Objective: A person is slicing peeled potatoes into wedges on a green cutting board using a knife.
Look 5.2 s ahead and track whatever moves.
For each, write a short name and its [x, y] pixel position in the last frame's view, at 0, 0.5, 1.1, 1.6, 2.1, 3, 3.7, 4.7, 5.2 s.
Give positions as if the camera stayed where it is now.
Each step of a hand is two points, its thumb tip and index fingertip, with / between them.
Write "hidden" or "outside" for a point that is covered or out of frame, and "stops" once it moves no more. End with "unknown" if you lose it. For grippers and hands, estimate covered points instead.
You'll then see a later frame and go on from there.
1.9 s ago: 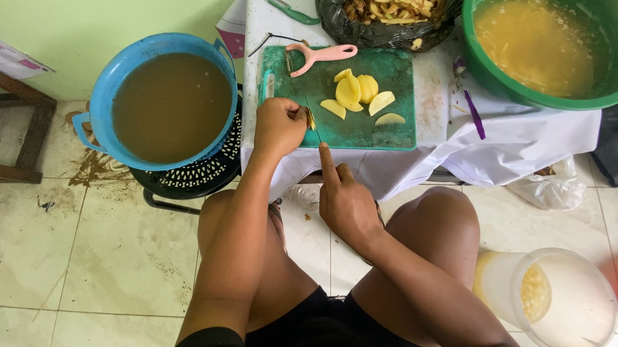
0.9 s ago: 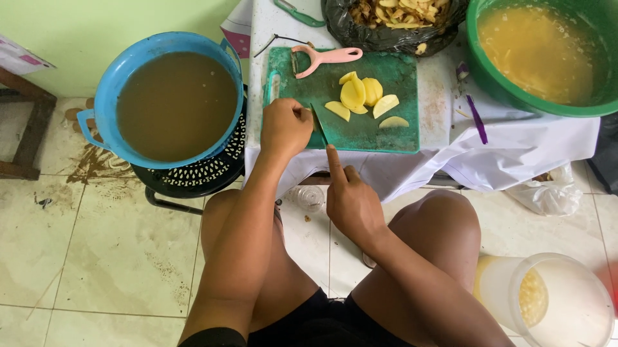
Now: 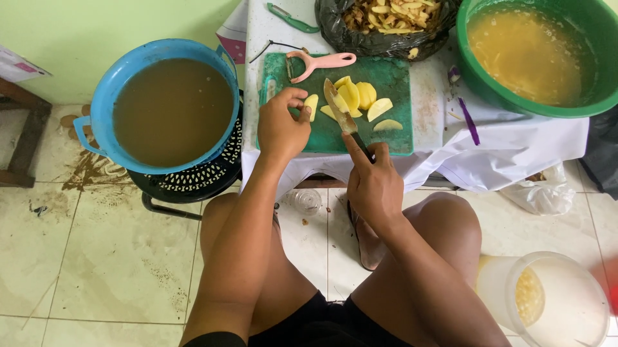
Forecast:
black-handled kitchen knife: [351, 128] [350, 128] [349, 129] [349, 130] [356, 126] [424, 108] [423, 110] [416, 111] [345, 142]
small peeled potato wedge: [310, 106] [324, 108] [324, 105] [324, 105] [324, 105] hidden hidden hidden hidden
thick peeled potato chunk: [366, 94] [366, 94] [366, 94] [366, 94] [366, 94] [366, 94] [367, 96] [365, 82] [295, 81]
bunch of yellow potato slices: [348, 95] [348, 95] [349, 94] [350, 95] [351, 95] [353, 90] hidden hidden [361, 89]
left hand: [304, 109]/[305, 96] [333, 107]/[334, 99] [351, 113]/[346, 100] [351, 109]/[343, 95] [341, 96]/[314, 57] [353, 101]/[362, 79] [367, 110]/[366, 82] [361, 89]/[359, 77] [298, 83]/[292, 82]
right hand: [363, 165]/[345, 136] [363, 163]/[346, 134] [363, 165]/[347, 140] [365, 166]/[346, 138] [369, 164]/[356, 135] [422, 147]/[429, 110] [421, 147]/[428, 113] [420, 150]/[422, 116] [356, 166]/[350, 141]

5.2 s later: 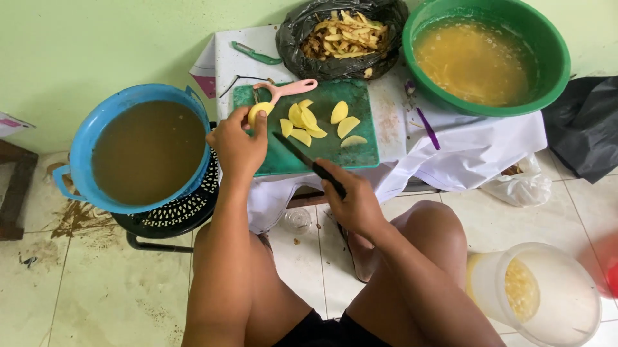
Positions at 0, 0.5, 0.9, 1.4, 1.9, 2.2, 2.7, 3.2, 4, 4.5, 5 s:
black-handled kitchen knife: [310, 163] [313, 147] [313, 157] [302, 157] [308, 156] [300, 154] [299, 156] [299, 156] [296, 154] [299, 157] [297, 151]
thick peeled potato chunk: [259, 113] [271, 143] [279, 142] [288, 139] stops
left hand: [262, 114]/[257, 114] [275, 143]/[267, 140] [291, 142]/[277, 136] [281, 139]/[283, 127] [272, 141]/[265, 119] [283, 137]/[280, 131] [282, 138]/[282, 133] [282, 139]/[283, 135] stops
right hand: [324, 184]/[315, 161] [326, 170]/[321, 146] [323, 181]/[318, 155] [314, 188]/[306, 159] [320, 184]/[313, 156] [315, 189]/[305, 158] [314, 195]/[302, 162] [316, 197]/[302, 163] [311, 192]/[301, 158] [317, 201]/[305, 164] [311, 191]/[300, 155]

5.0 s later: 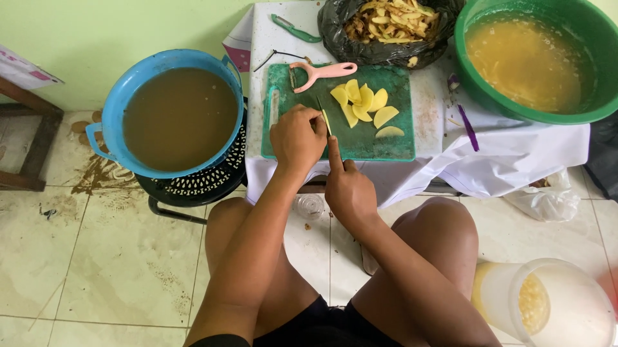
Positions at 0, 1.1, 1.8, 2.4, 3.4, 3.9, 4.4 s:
black-handled kitchen knife: [330, 134] [335, 139] [332, 139] [328, 135] [333, 142] [340, 145] [359, 134]
left hand: [318, 118]/[321, 118] [317, 121]/[316, 120] [316, 122]/[316, 120] [317, 122]/[316, 121] [317, 119]/[319, 119] [322, 124]/[318, 119] [339, 126]/[342, 117]
right hand: [338, 177]/[333, 139] [346, 182]/[340, 147] [342, 183]/[336, 146] [337, 179]/[331, 140] [345, 180]/[337, 147] [352, 182]/[343, 149] [371, 167]/[356, 139]

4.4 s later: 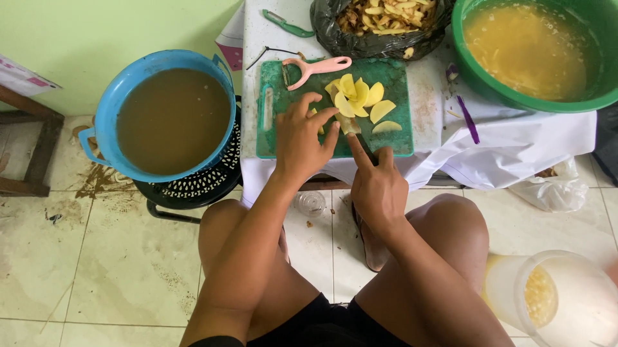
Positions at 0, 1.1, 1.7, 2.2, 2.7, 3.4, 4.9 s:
black-handled kitchen knife: [354, 130] [333, 136] [330, 140] [327, 139] [325, 136] [333, 149] [329, 143]
left hand: [334, 123]/[336, 114] [312, 121]/[312, 118] [311, 120]/[312, 118] [311, 120]/[311, 118] [310, 119]/[310, 117] [311, 120]/[313, 117] [311, 125]/[313, 120]
right hand: [368, 164]/[352, 136] [346, 174]/[336, 141] [344, 178]/[334, 144] [339, 182]/[330, 144] [337, 179]/[329, 140] [349, 189]/[338, 155] [341, 180]/[332, 146]

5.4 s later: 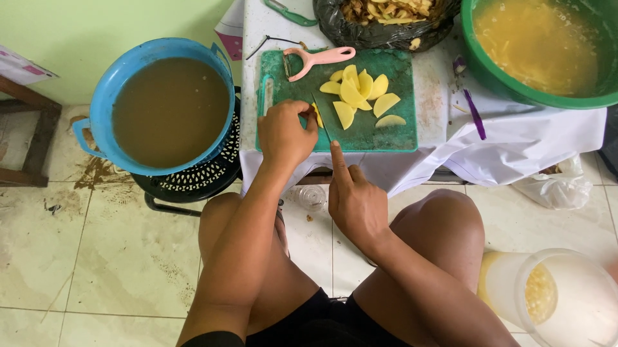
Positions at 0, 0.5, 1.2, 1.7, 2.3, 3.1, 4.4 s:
black-handled kitchen knife: [329, 140] [327, 137] [322, 127] [333, 145] [363, 125] [328, 134] [326, 135]
left hand: [311, 117]/[313, 112] [310, 118]/[312, 112] [310, 115]/[312, 112] [310, 116]/[312, 115] [330, 123]/[349, 107] [307, 115]/[310, 111] [309, 116]/[310, 117]
right hand: [341, 177]/[331, 143] [338, 183]/[329, 144] [333, 172]/[327, 133] [350, 186]/[338, 153] [373, 161]/[359, 132] [340, 172]/[332, 139] [340, 174]/[329, 139]

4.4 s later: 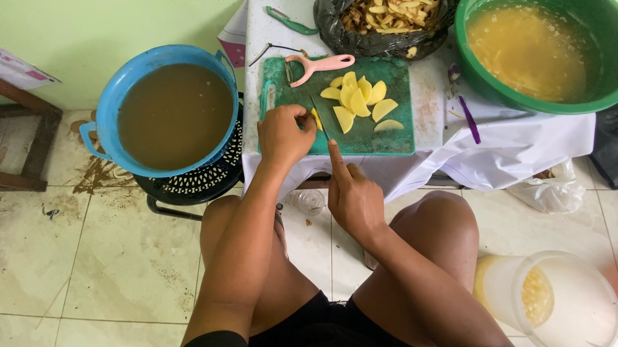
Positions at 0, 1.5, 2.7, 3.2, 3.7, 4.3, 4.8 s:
black-handled kitchen knife: [327, 138] [334, 149] [354, 135] [342, 138] [333, 143] [339, 140] [338, 140]
thick peeled potato chunk: [316, 119] [314, 120] [314, 120] [314, 116] [318, 124] [325, 128] [326, 126]
left hand: [310, 120]/[311, 121] [307, 119]/[307, 106] [305, 121]/[318, 108] [315, 121]/[313, 123] [317, 123]/[316, 121] [316, 124]/[324, 120] [324, 126]/[321, 122]
right hand: [340, 176]/[330, 142] [352, 186]/[337, 155] [362, 165]/[360, 136] [351, 169]/[348, 140] [341, 174]/[338, 144] [347, 169]/[344, 140] [346, 170]/[345, 141]

